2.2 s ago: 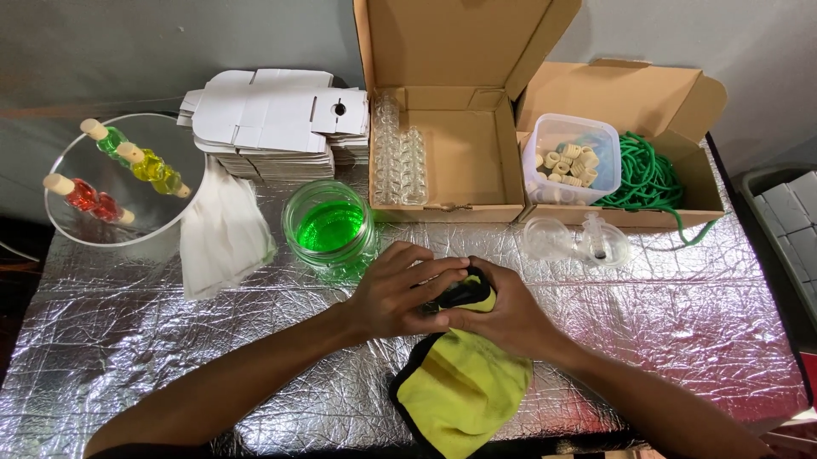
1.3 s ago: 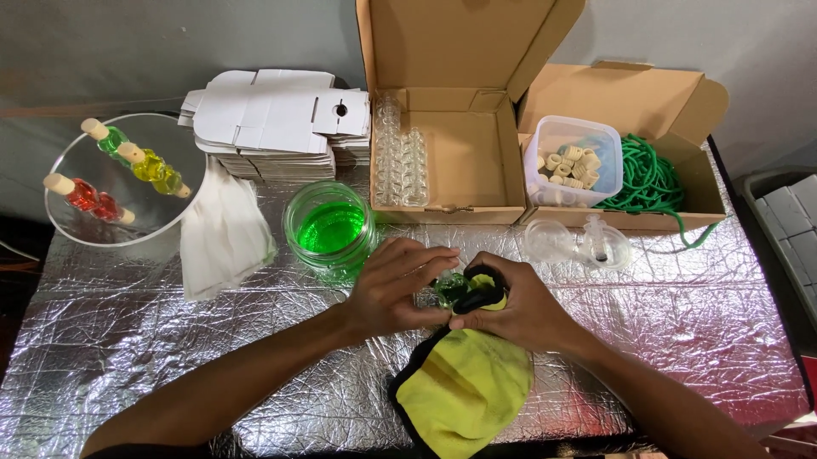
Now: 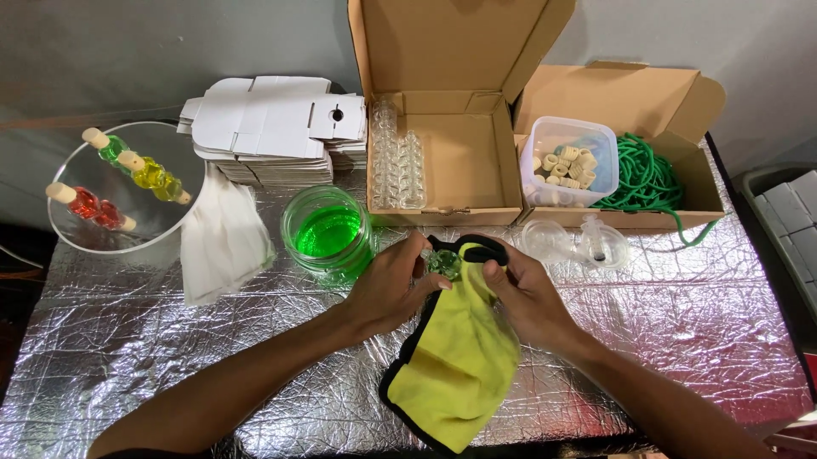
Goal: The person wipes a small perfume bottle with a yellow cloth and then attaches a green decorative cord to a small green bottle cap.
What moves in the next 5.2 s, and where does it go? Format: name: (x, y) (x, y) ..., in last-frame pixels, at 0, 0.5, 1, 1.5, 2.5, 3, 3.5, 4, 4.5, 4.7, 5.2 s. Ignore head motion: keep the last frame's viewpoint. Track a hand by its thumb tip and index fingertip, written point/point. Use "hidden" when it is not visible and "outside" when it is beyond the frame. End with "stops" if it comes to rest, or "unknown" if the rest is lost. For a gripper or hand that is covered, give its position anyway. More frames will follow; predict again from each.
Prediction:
yellow cloth with black trim: (454, 351) (452, 356) (521, 358) outside (659, 342) stops
left hand: (447, 279)/(431, 252) (445, 285)/(441, 261) (435, 263)/(432, 243) (446, 267)/(445, 246) (456, 265)/(451, 246) (449, 270)/(449, 249) stops
right hand: (486, 259)/(462, 249) (467, 282)/(462, 260) (558, 308)/(522, 297) outside/(807, 271) (663, 300)/(659, 266) (552, 155)/(546, 162) (528, 166)/(527, 162) (534, 167)/(527, 162) (566, 136)/(579, 131) (597, 111)/(626, 124) (504, 336)/(529, 340)

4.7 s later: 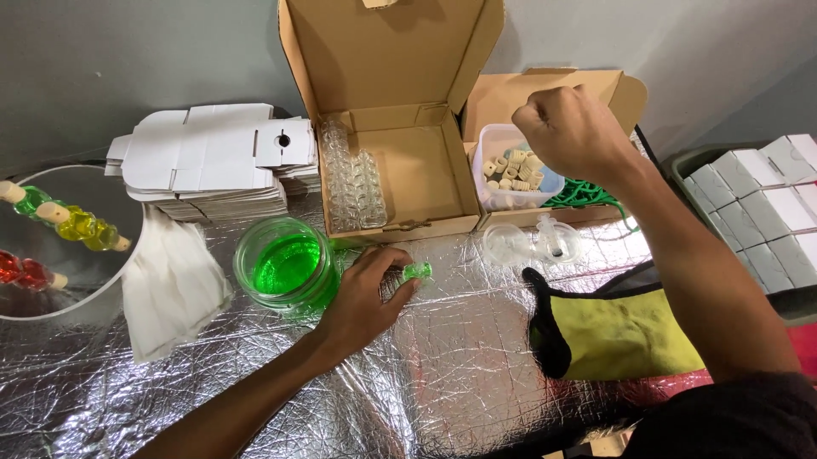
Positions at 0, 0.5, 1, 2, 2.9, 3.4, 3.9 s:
wooden bottle cap: hidden hidden hidden hidden hidden (523, 180) (424, 312)
left hand: (416, 283)/(410, 264) (414, 285)/(413, 260) (417, 287)/(415, 259) (422, 292)/(415, 256) (428, 298)/(423, 255) (431, 301)/(421, 257) (424, 325)/(428, 306)
right hand: (537, 117)/(564, 128) (479, 344)/(502, 343) (475, 348)/(498, 336) (554, 178)/(557, 184) (523, 163)/(519, 168) (526, 176)/(511, 176) (451, 312)/(425, 311)

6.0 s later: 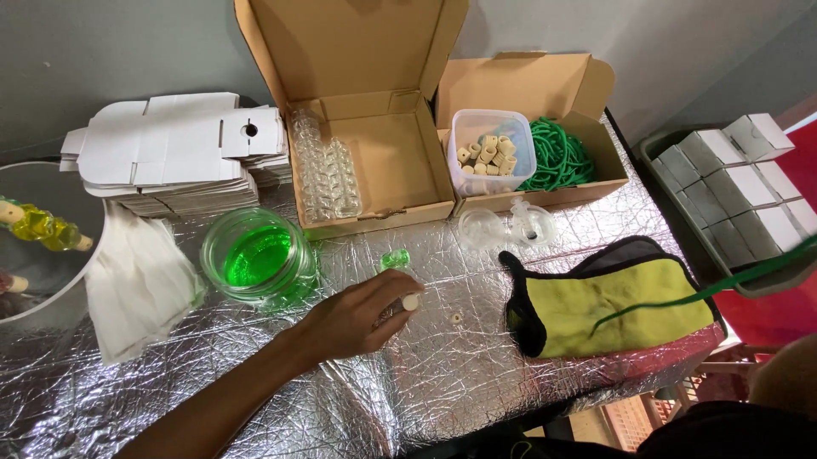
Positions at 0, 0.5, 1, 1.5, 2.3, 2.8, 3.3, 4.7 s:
wooden bottle cap: (410, 302) (391, 288) (396, 288) (386, 279) (390, 282) stops
green cord: (700, 293) (483, 301) (440, 296) (435, 284) (423, 288) (437, 303) (440, 309) (446, 323)
left hand: (409, 309)/(424, 290) (400, 300)/(400, 282) (400, 302)/(397, 280) (391, 290)/(395, 264) (394, 291)/(398, 267) (395, 299)/(396, 271) (395, 294)/(400, 275) (399, 300)/(398, 269)
right hand: (756, 119)/(755, 115) (444, 252)/(454, 262) (439, 278)/(416, 267) (425, 284)/(422, 276) (423, 280)/(409, 283) (419, 279)/(412, 284) (418, 283)/(411, 288) (416, 287)/(410, 283)

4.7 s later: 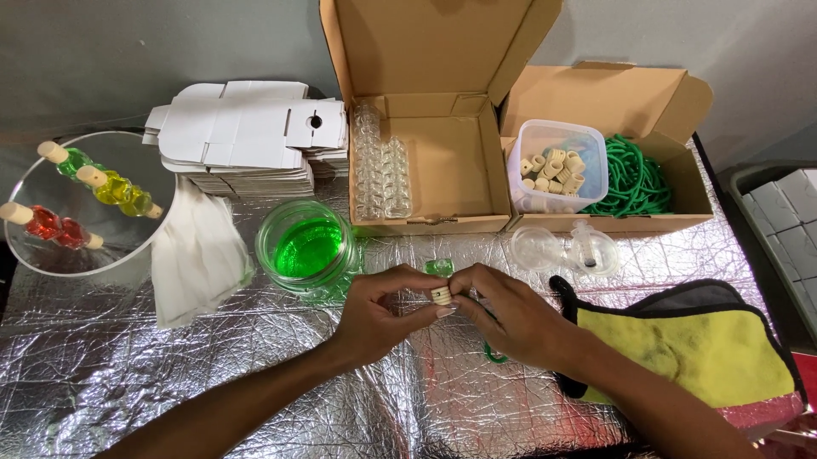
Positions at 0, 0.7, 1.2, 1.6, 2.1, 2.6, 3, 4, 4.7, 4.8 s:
wooden bottle cap: (440, 296) (438, 298) (440, 302) (440, 302) (441, 305) (438, 300) (438, 299) (439, 295) (437, 305) (434, 313)
green cord: (488, 344) (487, 331) (482, 335) (481, 336) (484, 339) (471, 322) (472, 321) (507, 308) (447, 350) (452, 356)
left hand: (441, 313)/(445, 281) (443, 315)/(441, 287) (447, 318)/(441, 292) (445, 317)/(442, 291) (444, 320)/(442, 296) (444, 312)/(441, 290) (443, 313)/(442, 291) (439, 297)/(444, 284) (431, 302)/(451, 294) (433, 302)/(455, 303)
right hand: (460, 301)/(455, 296) (459, 308)/(452, 293) (455, 305)/(452, 298) (458, 307)/(456, 303) (459, 306)/(458, 303) (473, 291)/(474, 288) (465, 291)/(450, 289) (582, 305)/(582, 305) (463, 310)/(441, 281) (463, 304)/(442, 278)

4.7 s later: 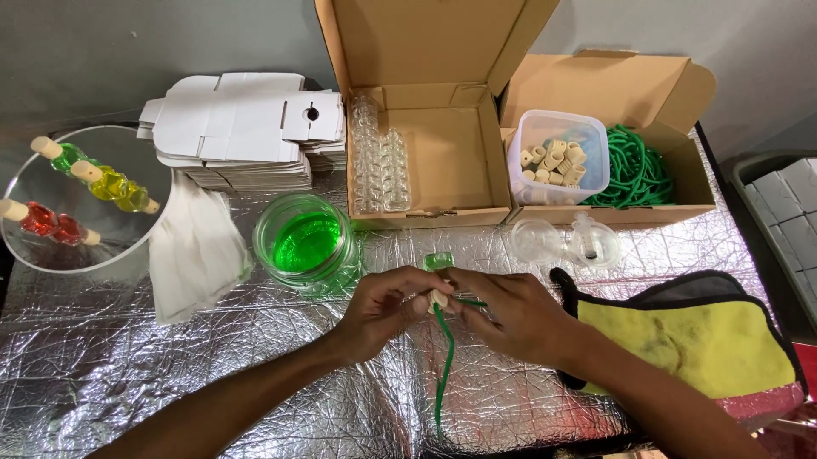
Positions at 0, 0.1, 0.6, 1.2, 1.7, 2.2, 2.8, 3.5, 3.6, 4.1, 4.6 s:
wooden bottle cap: (438, 300) (435, 307) (447, 318) (423, 296) (414, 288) (404, 274) (398, 279) (404, 287) (409, 291) (395, 277) (390, 281)
green cord: (448, 344) (453, 350) (445, 357) (454, 312) (460, 311) (461, 277) (457, 307) (433, 332) (433, 332) (452, 280) (463, 268)
left hand: (432, 296)/(452, 288) (434, 296)/(455, 297) (445, 331)/(442, 309) (402, 286)/(427, 287) (396, 278)/(417, 277) (386, 269)/(399, 267) (382, 271)/(404, 277) (397, 278)/(416, 286) (401, 283)/(420, 291) (381, 267)/(407, 273) (380, 268)/(397, 279)
right hand: (463, 304)/(442, 275) (464, 298)/(442, 272) (438, 379)/(441, 264) (466, 311)/(456, 317) (472, 299)/(472, 311) (513, 259)/(514, 281) (508, 355)/(508, 354) (462, 321)/(464, 322) (447, 348)/(449, 317) (485, 287)/(479, 314) (539, 251)/(535, 271)

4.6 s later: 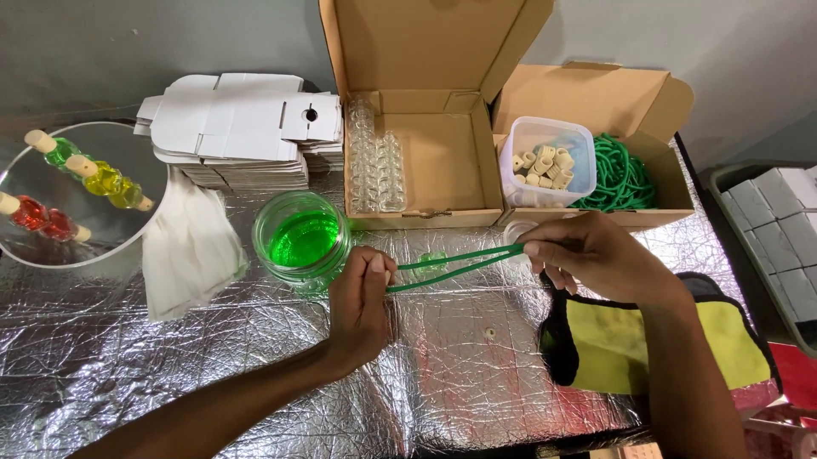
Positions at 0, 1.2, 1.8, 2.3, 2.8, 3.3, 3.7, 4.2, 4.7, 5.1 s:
wooden bottle cap: (387, 277) (352, 285) stops
green cord: (457, 264) (438, 312) (437, 312) (441, 308) (443, 292) (437, 290) (423, 292) (415, 289) (399, 268) (394, 266)
left hand: (378, 264)/(394, 274) (440, 299)/(447, 284) (439, 291)/(451, 277) (437, 285)/(448, 278) (435, 285)/(442, 278) (438, 289)/(446, 282) (440, 298)/(448, 278) (440, 293)/(449, 281) (445, 298)/(451, 292) (436, 291)/(447, 286)
right hand: (530, 248)/(526, 267) (464, 306)/(454, 296) (458, 300)/(448, 299) (452, 306)/(443, 292) (465, 291)/(456, 273) (461, 293)/(457, 276) (460, 294)/(456, 286) (463, 288)/(454, 286) (470, 285)/(454, 287) (497, 341)/(487, 323)

